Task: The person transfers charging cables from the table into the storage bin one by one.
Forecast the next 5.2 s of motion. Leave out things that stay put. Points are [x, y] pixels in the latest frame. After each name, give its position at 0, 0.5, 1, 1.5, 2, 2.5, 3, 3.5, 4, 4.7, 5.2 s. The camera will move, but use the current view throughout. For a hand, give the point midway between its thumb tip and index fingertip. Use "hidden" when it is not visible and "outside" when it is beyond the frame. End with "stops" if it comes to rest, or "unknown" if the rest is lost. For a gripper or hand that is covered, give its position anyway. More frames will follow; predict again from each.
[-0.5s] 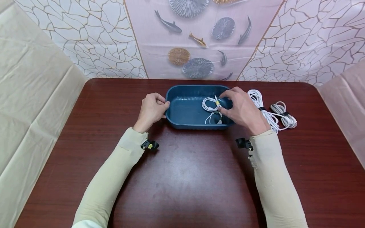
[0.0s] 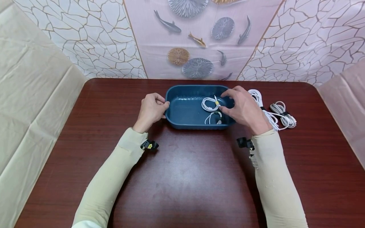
right hand: [225, 102] [227, 101] [229, 101] [231, 100] [236, 99] [238, 99] [241, 97] [243, 98] [246, 97] [253, 96] [255, 95]

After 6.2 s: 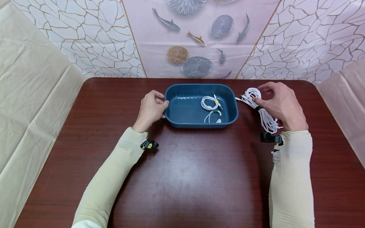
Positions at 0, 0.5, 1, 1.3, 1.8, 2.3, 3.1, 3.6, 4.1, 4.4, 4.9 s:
right hand: [258, 93] [260, 94] [262, 94] [265, 94] [270, 94] [273, 95] [278, 95] [281, 96] [283, 97] [285, 98] [286, 101]

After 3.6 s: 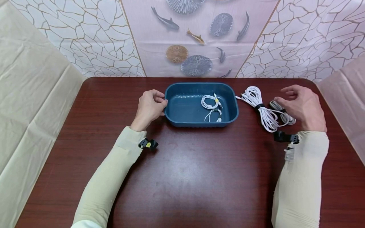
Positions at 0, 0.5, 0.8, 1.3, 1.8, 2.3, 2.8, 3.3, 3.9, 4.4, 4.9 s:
right hand: [281, 94] [283, 96] [285, 97] [286, 100] [287, 103] [287, 104] [286, 106] [285, 107] stops

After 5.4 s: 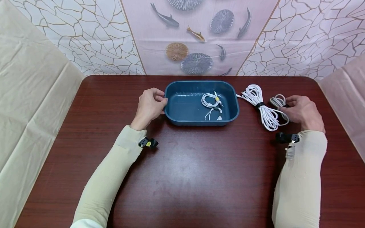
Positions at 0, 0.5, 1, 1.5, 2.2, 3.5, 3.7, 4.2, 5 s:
gray coiled cable with black strap: [285, 106] [285, 105] [285, 104] [285, 103] [286, 102] [287, 99] [287, 98] [286, 97] [283, 96]
right hand: [284, 105] [284, 104] [284, 103] [284, 102] [285, 100] [285, 98] [285, 97] [284, 96] [280, 95]

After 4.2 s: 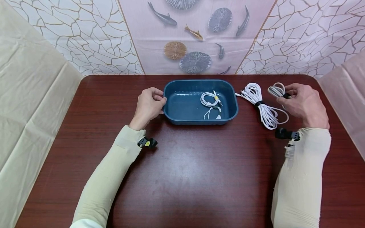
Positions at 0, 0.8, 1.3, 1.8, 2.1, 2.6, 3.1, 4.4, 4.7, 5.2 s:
gray coiled cable with black strap: [285, 96] [282, 95] [280, 94] [278, 93] [277, 93] [276, 92] [275, 91] [272, 89] [271, 88] [268, 87]
right hand: [283, 95] [279, 93] [277, 92] [274, 91] [274, 92] [273, 91] [271, 91] [269, 89] stops

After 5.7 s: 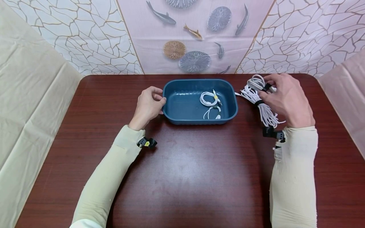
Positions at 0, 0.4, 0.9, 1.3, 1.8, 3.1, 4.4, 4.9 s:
gray coiled cable with black strap: [265, 86] [262, 86] [259, 86] [256, 86] [254, 86] [245, 88] [238, 90] [236, 90]
right hand: [264, 86] [261, 87] [258, 87] [256, 86] [253, 86] [244, 89] [238, 91] [236, 91]

